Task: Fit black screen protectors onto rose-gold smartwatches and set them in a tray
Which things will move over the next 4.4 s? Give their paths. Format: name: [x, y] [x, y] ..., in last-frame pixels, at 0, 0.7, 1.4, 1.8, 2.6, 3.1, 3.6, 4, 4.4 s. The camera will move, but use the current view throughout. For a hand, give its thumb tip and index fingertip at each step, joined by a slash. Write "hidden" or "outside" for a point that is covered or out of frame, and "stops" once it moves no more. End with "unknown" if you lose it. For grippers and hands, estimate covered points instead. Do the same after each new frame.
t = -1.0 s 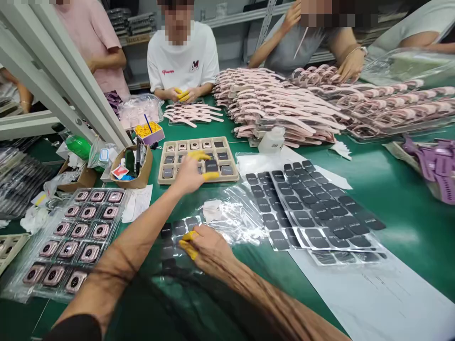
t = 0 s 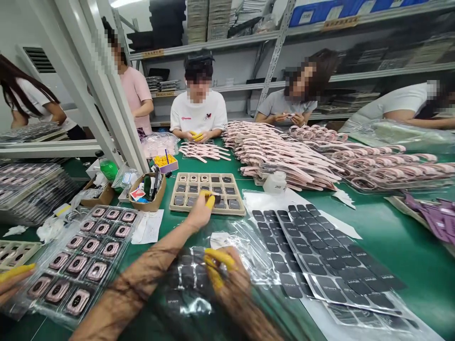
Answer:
rose-gold smartwatch: [210, 200] [194, 251] [199, 249] [198, 255] [188, 242] [199, 251] [201, 257] stops
white wiping cloth: [222, 242] [222, 242] [222, 244] [199, 263] [220, 240] stops
black screen protector: hidden hidden hidden hidden [169, 282] [203, 253] [200, 257] stops
right hand: [204, 270]/[198, 251] [228, 245]/[228, 255] [214, 243]/[215, 244] [199, 254]/[196, 252] [184, 287]/[170, 287] [204, 255]/[210, 249] [197, 254]/[205, 252] stops

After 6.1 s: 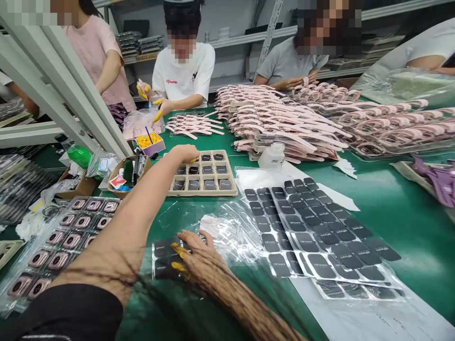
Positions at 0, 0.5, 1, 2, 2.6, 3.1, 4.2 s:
rose-gold smartwatch: [194, 158] [184, 229] [173, 256] [176, 236] [173, 227] [176, 234] [193, 251]
white wiping cloth: [210, 226] [210, 226] [210, 226] [215, 222] [209, 212] stops
black screen protector: hidden hidden hidden hidden hidden [197, 275] [193, 251]
left hand: [199, 154]/[197, 152] [200, 224]/[193, 216] [188, 282]/[190, 239] [189, 253]/[182, 227] [180, 235]/[178, 224] [185, 247]/[179, 229] [196, 267]/[198, 242]
right hand: [179, 263]/[167, 249] [204, 242]/[199, 232] [210, 236]/[210, 252] [211, 229]/[212, 222] [191, 251]/[187, 237] [192, 272]/[206, 269] [185, 250]/[198, 245]

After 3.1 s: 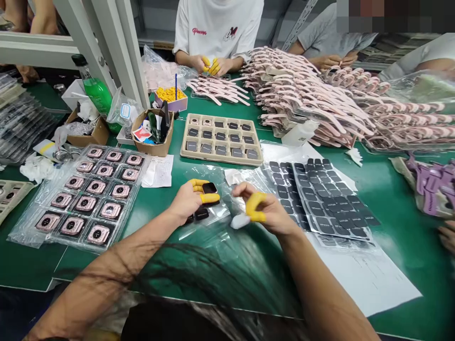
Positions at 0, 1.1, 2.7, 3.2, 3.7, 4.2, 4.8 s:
rose-gold smartwatch: [209, 189] [221, 206] [221, 122] stops
rose-gold smartwatch: [207, 122] [207, 122] [226, 146] [217, 201] [214, 198] [212, 199] [201, 186]
white wiping cloth: [234, 176] [234, 176] [234, 176] [234, 176] [236, 184] [208, 198] [233, 181]
black screen protector: [240, 221] [223, 205] hidden hidden hidden hidden hidden
left hand: [221, 199]/[211, 185] [225, 218]/[225, 199] [232, 149]/[228, 149] [227, 218]/[219, 193] [222, 214]/[215, 192] [220, 214]/[214, 195] [213, 196]/[202, 183]
right hand: [240, 217]/[243, 217] [223, 201]/[227, 201] [226, 193]/[219, 179] [248, 196]/[240, 202] [234, 185]/[237, 189] [220, 193]/[220, 195] [206, 208]/[201, 207]

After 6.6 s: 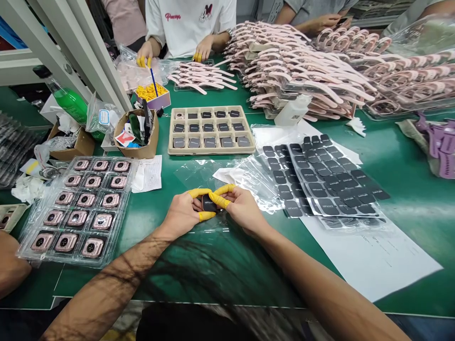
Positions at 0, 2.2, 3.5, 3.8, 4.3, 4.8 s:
rose-gold smartwatch: [209, 203] hidden [192, 115] stops
rose-gold smartwatch: [179, 116] [200, 113] [204, 197] [205, 197] [195, 189] [196, 190]
white wiping cloth: [225, 175] [225, 175] [207, 196] [223, 178] stops
left hand: [215, 215]/[211, 196] [204, 125]/[205, 116] [213, 212]/[207, 192] [214, 210]/[205, 191] [213, 202]/[197, 183] [212, 203]/[196, 182]
right hand: [206, 199]/[214, 196] [213, 202]/[209, 191] [207, 194]/[207, 196] [216, 182]/[220, 188] [214, 197]/[215, 187] [216, 196]/[210, 194]

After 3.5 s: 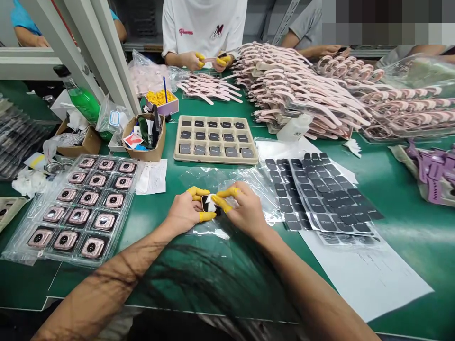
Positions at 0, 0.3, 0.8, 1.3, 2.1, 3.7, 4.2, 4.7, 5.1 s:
rose-gold smartwatch: [208, 204] [209, 204] [202, 195] [202, 197] [204, 190] [212, 207] [197, 125] [190, 118] [196, 123]
white wiping cloth: [210, 203] [227, 187] stops
left hand: [216, 219]/[211, 199] [217, 218]/[208, 198] [217, 209]/[201, 189] [217, 211]/[201, 188] [216, 202]/[197, 183] [217, 219]/[212, 200] [209, 138]/[201, 127] [200, 105]/[195, 106] [206, 165]/[203, 156]
right hand: [211, 201]/[211, 203] [221, 190]/[224, 197] [217, 205]/[219, 195] [219, 204]/[213, 201] [218, 212]/[218, 211] [212, 201]/[217, 197] [205, 215]/[197, 209] [204, 218]/[198, 215] [206, 219]/[198, 216]

